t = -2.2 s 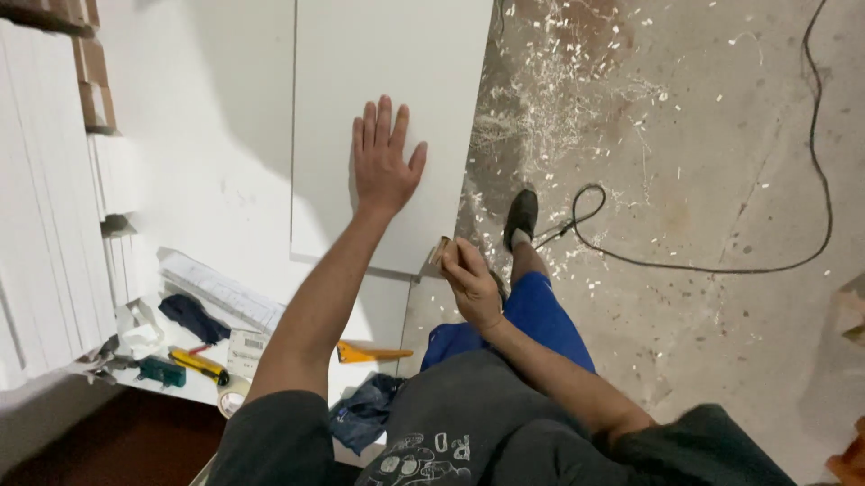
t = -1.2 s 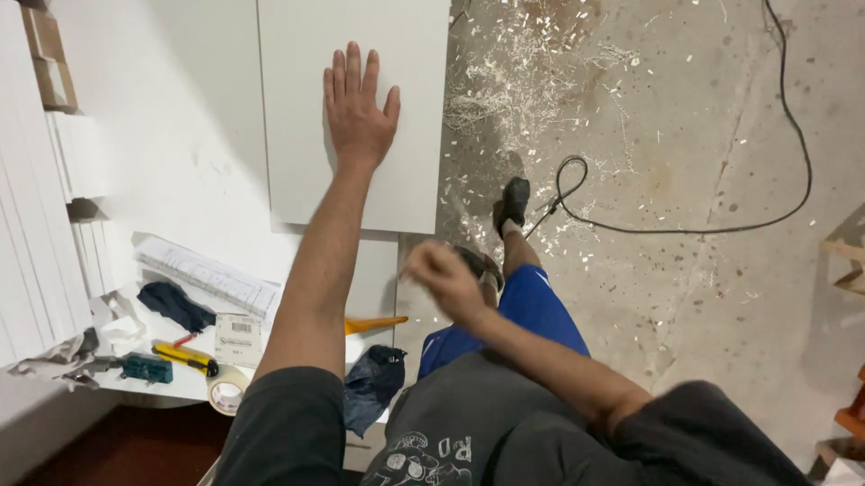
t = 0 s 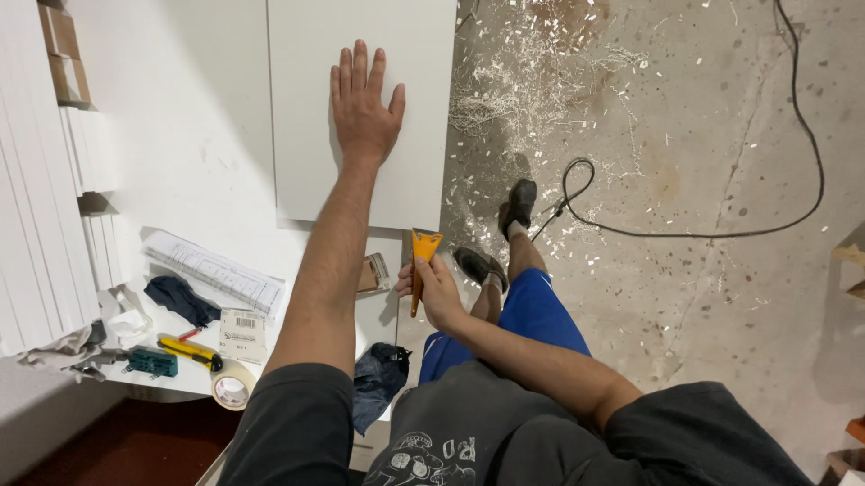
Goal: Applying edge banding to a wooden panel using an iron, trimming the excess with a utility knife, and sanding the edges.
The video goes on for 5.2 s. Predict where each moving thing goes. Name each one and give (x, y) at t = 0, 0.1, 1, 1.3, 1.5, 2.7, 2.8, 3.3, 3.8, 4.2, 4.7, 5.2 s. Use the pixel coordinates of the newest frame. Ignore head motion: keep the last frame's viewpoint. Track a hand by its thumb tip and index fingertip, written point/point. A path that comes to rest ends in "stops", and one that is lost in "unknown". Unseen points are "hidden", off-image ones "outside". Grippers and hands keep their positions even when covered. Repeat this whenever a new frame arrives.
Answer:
wooden sanding block with sandpaper: (372, 274) (372, 274) (372, 274) (372, 274) (372, 274) (372, 274) (372, 274) (372, 274) (342, 272) (474, 214) (446, 208) (446, 197)
orange scraper: (423, 259) (423, 258) (439, 134) (448, 55) outside (517, 128) (504, 158) (359, 313) stops
left hand: (401, 86)/(380, 49) (400, 85)/(380, 48) (402, 76)/(382, 38) (402, 80)/(383, 39) (402, 78)/(384, 40) (526, 106)/(514, 91) (506, 130)/(497, 124) (272, 338)/(274, 346) (281, 316)/(272, 317) (368, 170)/(350, 152) (405, 86)/(377, 47) (404, 86)/(378, 47)
right hand: (420, 258)/(411, 259) (420, 257)/(412, 258) (434, 124)/(425, 131) (445, 42)/(437, 52) outside (516, 141)/(514, 118) (504, 175)/(503, 143) (371, 322)/(363, 316) (349, 285)/(338, 271) (485, 201)/(467, 190) (447, 221)/(449, 204) (450, 204)/(449, 185)

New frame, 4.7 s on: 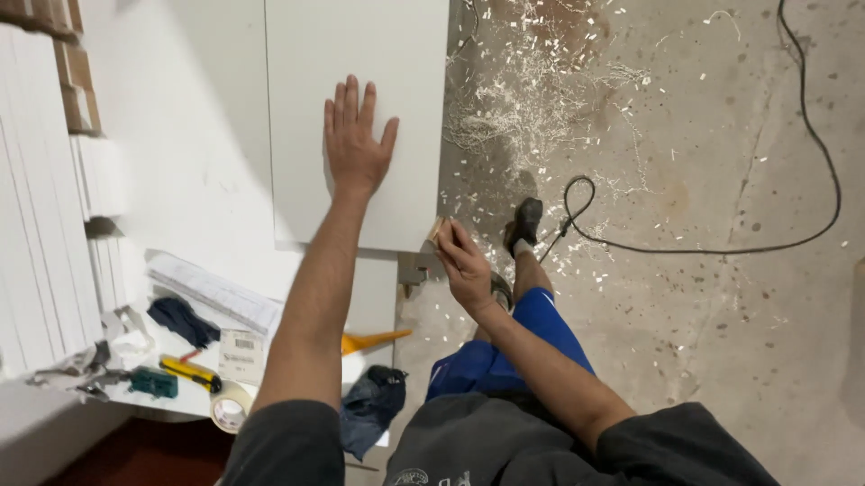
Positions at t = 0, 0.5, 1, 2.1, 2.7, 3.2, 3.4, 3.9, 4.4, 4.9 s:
wooden sanding block with sandpaper: (439, 232) (438, 221) (439, 158) (440, 39) (443, 47) (444, 23) outside (427, 70) (429, 115) (421, 191)
left hand: (395, 116)/(368, 80) (395, 116)/(369, 79) (395, 114)/(369, 78) (401, 116)/(384, 80) (400, 114)/(382, 76) (400, 114)/(383, 74) (402, 117)/(385, 76) (390, 115)/(382, 80) (377, 113)/(374, 81) (379, 114)/(375, 83)
right hand: (440, 245)/(441, 228) (441, 229)/(441, 211) (438, 188)/(438, 178) (443, 50)/(445, 29) (446, 57)/(449, 22) (452, 4)/outside outside (414, 58)/(417, 67) (420, 155)/(420, 139) (427, 180)/(419, 176)

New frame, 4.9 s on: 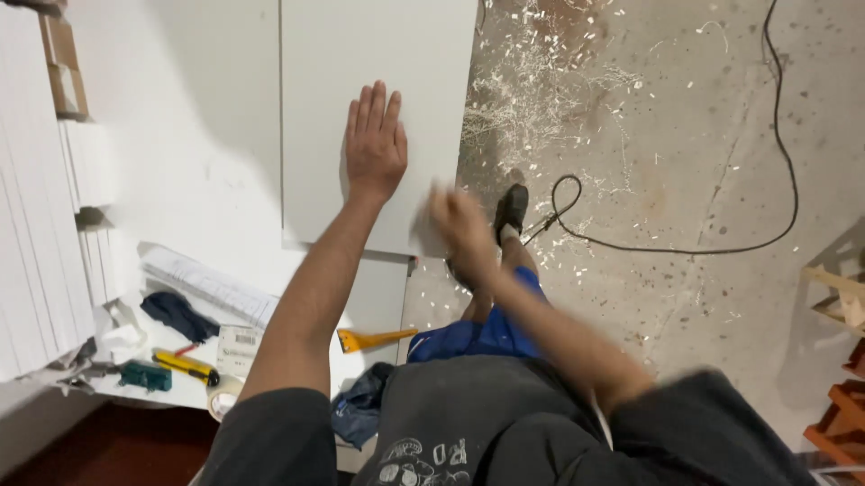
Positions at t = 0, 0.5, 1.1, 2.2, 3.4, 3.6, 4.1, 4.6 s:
wooden sanding block with sandpaper: (438, 200) (431, 198) outside (383, 287) stops
right hand: (447, 192)/(440, 186) (432, 215)/(430, 208) outside (404, 269)/(397, 251) (436, 82)/(452, 66) (422, 220)/(436, 206) (441, 246)/(444, 237) (454, 149)/(462, 143)

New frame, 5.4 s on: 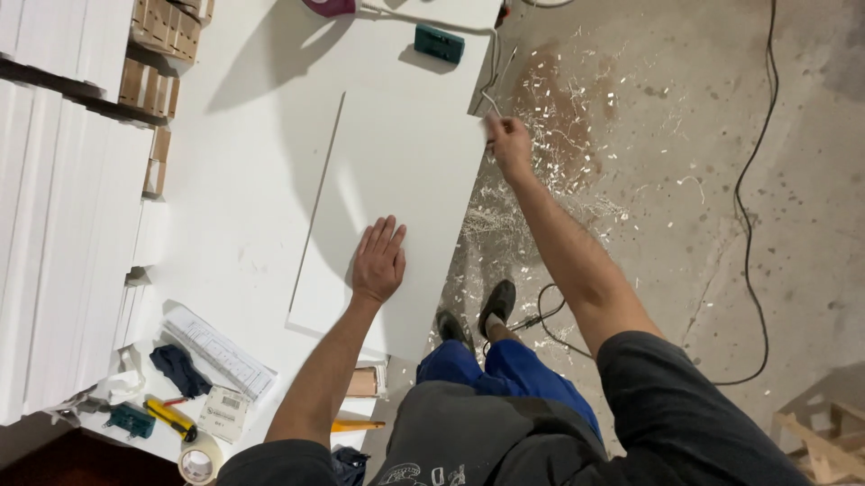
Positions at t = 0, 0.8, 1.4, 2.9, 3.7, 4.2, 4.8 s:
white rectangular panel: (387, 223) (386, 217) (387, 218) (399, 210) (395, 216) (396, 209) (396, 209)
teal edge banding trimmer: (438, 43) (438, 43) (438, 43) (438, 43) (435, 42) (477, 215) (443, 362)
left hand: (401, 249)/(404, 226) (440, 265)/(404, 233) (425, 279)/(411, 261) (349, 193)/(324, 195) (369, 200)/(331, 188) (372, 207)/(330, 193) (378, 203)/(332, 190)
right hand: (488, 118)/(497, 123) (479, 171)/(465, 141) (439, 225)/(413, 225) (445, 188)/(456, 194) (446, 59)/(449, 43) (473, 225)/(484, 204) (444, 358)/(450, 338)

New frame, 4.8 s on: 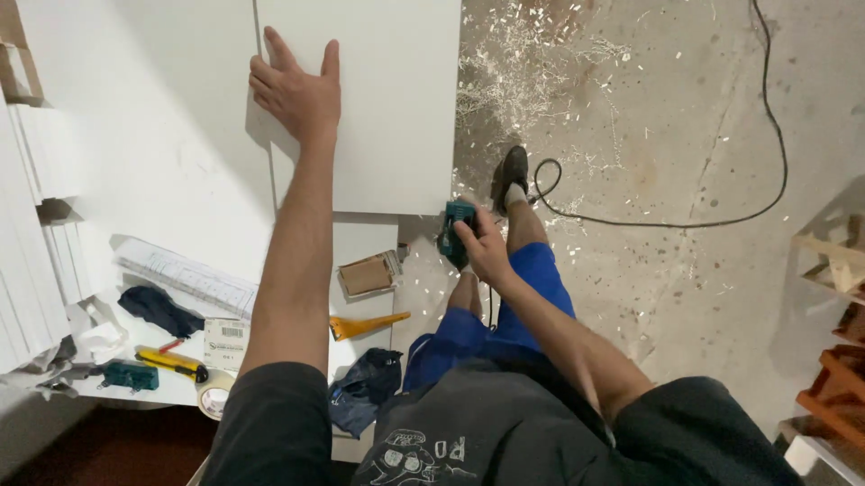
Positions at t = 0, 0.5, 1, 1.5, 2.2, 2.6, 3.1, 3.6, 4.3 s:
wooden sanding block with sandpaper: (368, 275) (368, 275) (368, 275) (368, 275) (368, 275) (368, 275) (351, 282) (407, 243) (445, 201)
teal edge banding trimmer: (459, 228) (456, 215) outside outside (543, 64) (539, 102) (248, 239) (260, 243) (284, 227)
left hand: (332, 43)/(264, 32) (333, 46)/(266, 30) (345, 56)/(277, 28) (344, 63)/(282, 36) outside (521, 70)/(505, 43) (262, 235)/(240, 223) (291, 247)/(264, 230) (365, 81)/(316, 34)
right hand: (460, 222)/(462, 199) (455, 199)/(461, 180) outside outside (539, 70)/(543, 44) (535, 121)/(539, 90) (373, 304)/(353, 274) (410, 248)/(402, 216) (445, 222)/(453, 198)

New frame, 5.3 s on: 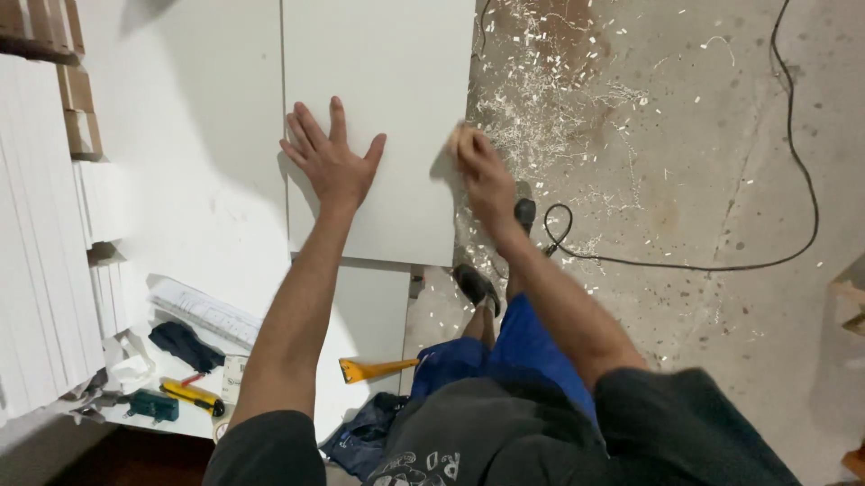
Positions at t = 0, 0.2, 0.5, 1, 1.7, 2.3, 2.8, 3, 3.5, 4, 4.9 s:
wooden sanding block with sandpaper: (457, 139) (456, 193) (467, 20) (468, 15) outside (459, 57) (450, 246) (450, 226) (382, 317) (371, 318) (371, 318)
orange scraper: (370, 369) (370, 369) (370, 369) (370, 369) (370, 369) (370, 369) (370, 369) (370, 369) (370, 369) (360, 375) (440, 291)
right hand: (455, 171)/(454, 153) (457, 197)/(456, 176) (463, 64)/(462, 38) (468, 29)/(465, 10) outside (456, 97)/(456, 77) (456, 255)/(455, 238) (453, 243)/(456, 224) (387, 326)/(382, 324) (380, 373)/(369, 368) (439, 291)/(432, 293)

